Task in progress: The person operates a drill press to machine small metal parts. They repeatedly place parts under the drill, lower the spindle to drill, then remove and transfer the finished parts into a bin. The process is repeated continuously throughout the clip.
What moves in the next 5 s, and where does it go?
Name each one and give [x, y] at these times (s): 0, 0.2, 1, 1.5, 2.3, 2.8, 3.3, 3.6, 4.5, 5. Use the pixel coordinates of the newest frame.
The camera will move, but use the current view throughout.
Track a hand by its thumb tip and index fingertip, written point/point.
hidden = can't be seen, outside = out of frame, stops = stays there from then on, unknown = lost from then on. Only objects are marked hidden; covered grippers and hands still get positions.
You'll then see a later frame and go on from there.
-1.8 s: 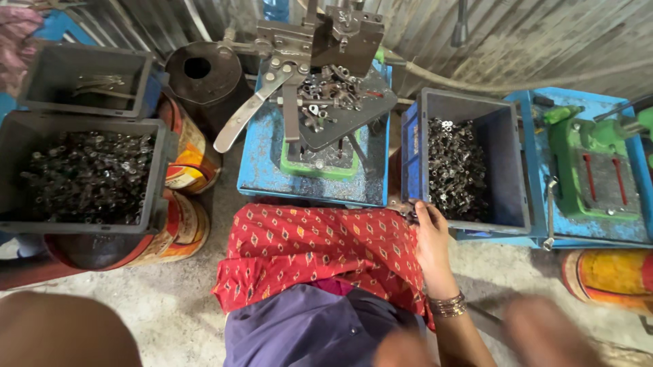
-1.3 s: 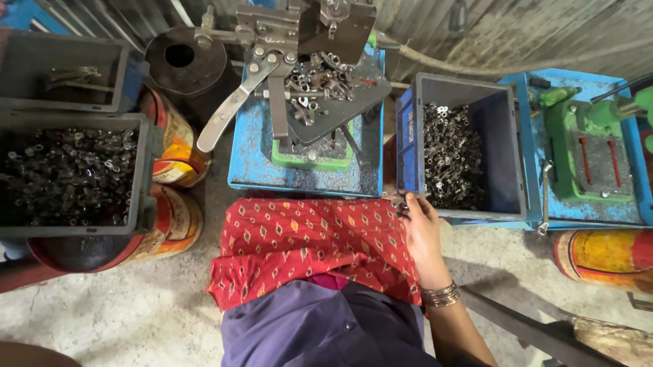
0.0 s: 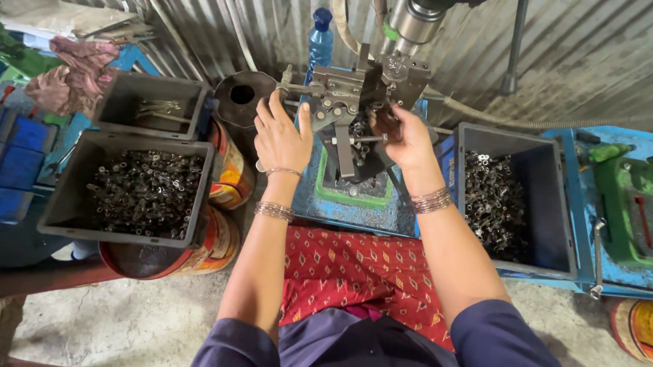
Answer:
silver toggle clamp lever: [286, 138] [286, 140] [281, 139] [278, 138] [284, 102] [281, 102] [280, 103] [280, 103] [283, 102] [286, 104]
black spoked drill press feed handle: [517, 36] [517, 36] [517, 36] [517, 36] [517, 36] [517, 36] outside [527, 7] outside [502, 0]
left hand: [305, 107]/[274, 91] [305, 107]/[275, 90] [304, 106]/[274, 90] [301, 106]/[270, 87] [313, 87]/[304, 56] [311, 87]/[303, 58] stops
right hand: [393, 99]/[383, 97] [406, 95]/[381, 95] [395, 101]/[390, 102] [406, 95]/[389, 98] outside unknown

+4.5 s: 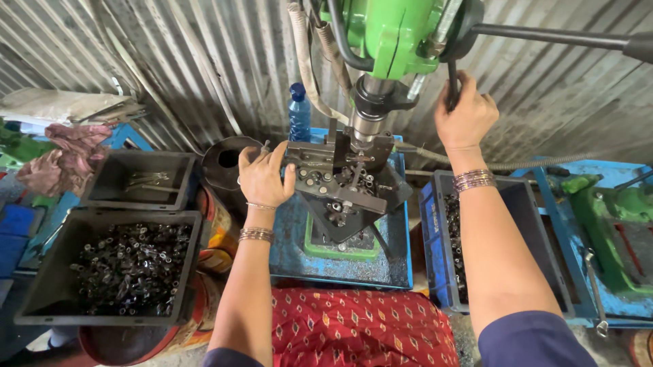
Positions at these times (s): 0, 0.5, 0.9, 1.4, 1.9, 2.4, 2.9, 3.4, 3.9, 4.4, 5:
silver toggle clamp lever: [269, 177] [272, 179] [271, 179] [270, 180] [271, 179] [269, 180] [269, 180] [269, 177] [274, 220] stops
black spoked drill press feed handle: [452, 76] [452, 80] [452, 78] [451, 79] [449, 80] [451, 76] [451, 73] [452, 65] [456, 96] [455, 96] [458, 101]
bunch of small metal ring parts: hidden hidden hidden hidden hidden hidden hidden hidden [343, 184] [375, 200] [325, 244]
left hand: [292, 162]/[285, 141] [292, 162]/[285, 142] [291, 163]/[285, 143] [291, 163]/[285, 143] [290, 163]/[285, 144] [290, 164]/[285, 144] [289, 163]/[285, 144] [292, 159]/[284, 139] [315, 174]/[324, 165] [356, 186]/[364, 171] [331, 243]/[328, 231]
right hand: [448, 82]/[458, 73] [450, 86]/[456, 74] [452, 89]/[455, 77] [452, 88]/[451, 80] [452, 86]/[448, 79] [453, 86]/[448, 78] [452, 81]/[448, 71] [450, 65]/[454, 60] [458, 130]/[456, 126] stops

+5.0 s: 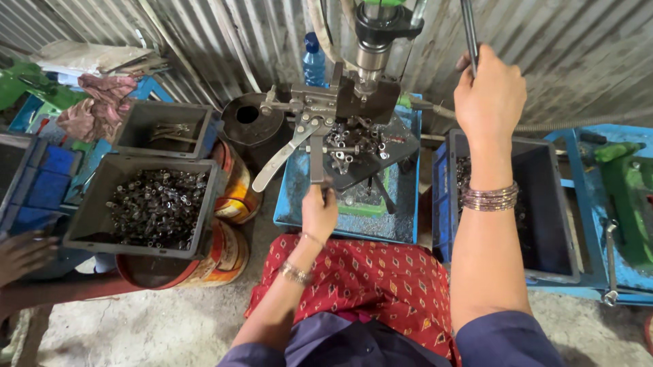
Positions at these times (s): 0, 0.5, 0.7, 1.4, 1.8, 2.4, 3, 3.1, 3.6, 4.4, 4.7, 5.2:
silver toggle clamp lever: [276, 163] [276, 163] [276, 163] [276, 163] [276, 163] [273, 122] stops
black spoked drill press feed handle: [470, 33] [468, 34] [467, 34] [460, 33] [467, 31] [468, 30] [464, 19] [463, 21] [462, 20] [466, 16] stops
bunch of small metal ring parts: [326, 191] [328, 183] [359, 182] [368, 123] [364, 149] [254, 82] [251, 82] [251, 82] [258, 87] stops
left hand: [333, 191]/[331, 179] [338, 187]/[336, 174] [373, 179]/[362, 172] [356, 104]/[352, 99] [373, 142]/[367, 130] [260, 76]/[247, 68] [258, 76]/[249, 68] [258, 77]/[249, 70] [264, 83]/[256, 77] stops
right hand: [469, 67]/[467, 65] [469, 66]/[465, 65] [467, 67]/[464, 66] [461, 70]/[458, 67] [466, 66]/[461, 65] [467, 68]/[464, 65] [467, 37]/[470, 18] [467, 38]/[470, 19] [466, 35]/[469, 18] [470, 30]/[471, 15] stops

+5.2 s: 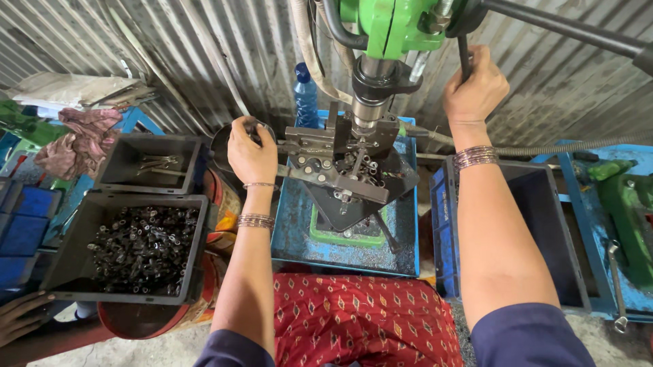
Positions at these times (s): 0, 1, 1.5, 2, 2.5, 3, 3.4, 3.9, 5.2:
silver toggle clamp lever: [264, 167] [263, 167] [262, 164] [271, 210] stops
black spoked drill press feed handle: [463, 56] [467, 51] [462, 46] [468, 76] [466, 75] [473, 80] [477, 89] [475, 86] [468, 72]
bunch of small metal ring parts: [252, 129] [253, 129] [247, 130] [330, 171] [375, 190] [346, 226] [333, 207] [335, 207] [383, 168]
left hand: [259, 125]/[252, 121] [260, 125]/[252, 121] [255, 127]/[245, 121] [325, 182]/[322, 161] [363, 170]/[372, 168] [359, 220]/[350, 223] [346, 210]/[336, 194] [346, 215]/[333, 190] [373, 159]/[375, 155]
right hand: [467, 66]/[469, 53] [469, 61]/[472, 44] [466, 48]/[469, 29] [470, 115]/[465, 113] [469, 114]/[464, 114] [473, 112]/[470, 109] [477, 112]/[472, 109] [474, 112]/[471, 109] [469, 114]/[465, 112]

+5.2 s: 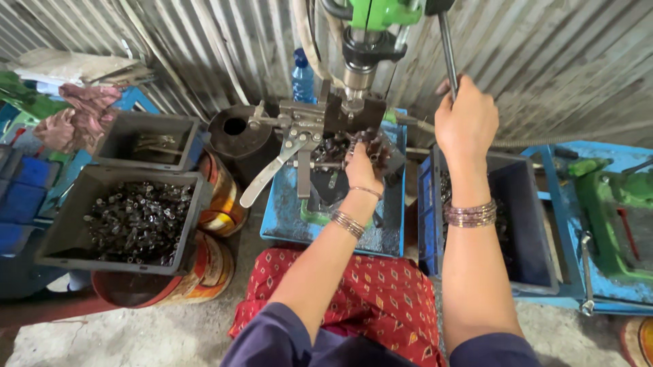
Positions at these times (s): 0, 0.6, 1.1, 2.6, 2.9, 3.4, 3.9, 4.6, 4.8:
silver toggle clamp lever: [263, 177] [263, 177] [265, 177] [254, 141] stops
bunch of small metal ring parts: [371, 149] [365, 139] [288, 171] [225, 101] [226, 101] stops
left hand: [362, 139]/[365, 136] [348, 123]/[346, 118] [297, 160]/[293, 153] [231, 96]/[222, 89] [233, 96]/[226, 90] [232, 96]/[228, 90] stops
right hand: [450, 93]/[446, 90] [448, 92]/[444, 91] [450, 93]/[446, 90] [444, 55]/[452, 44] [445, 53]/[453, 42] [445, 53]/[453, 41] [448, 49]/[455, 37] [448, 44]/[454, 31] [449, 43]/[455, 32]

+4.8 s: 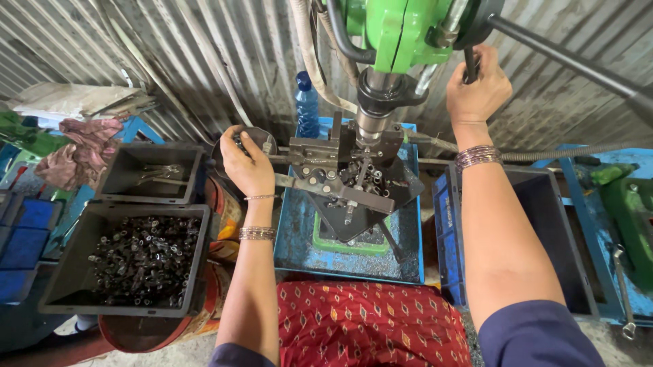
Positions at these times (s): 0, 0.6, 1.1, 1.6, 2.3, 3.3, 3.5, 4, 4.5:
silver toggle clamp lever: [263, 177] [265, 196] [271, 219] stops
black spoked drill press feed handle: [469, 63] [465, 74] [476, 85] [474, 84] [499, 79] [481, 83] stops
bunch of small metal ring parts: [239, 140] [218, 168] [373, 166] [390, 210] [222, 273] hidden hidden hidden hidden
small metal ring part: hidden hidden hidden hidden [392, 197] [394, 187] [404, 190] [396, 185] [363, 160]
left hand: [244, 133]/[239, 128] [221, 156]/[216, 153] [355, 151]/[367, 147] [376, 188]/[374, 167] [213, 255]/[213, 252] [389, 201]/[393, 192] [405, 189]/[406, 180] [384, 179]/[397, 174] [360, 154]/[344, 145]
right hand: [468, 63]/[475, 52] [467, 94]/[475, 71] [481, 125]/[481, 118] [480, 127]/[480, 121] [501, 120]/[497, 116] [485, 128]/[482, 118] stops

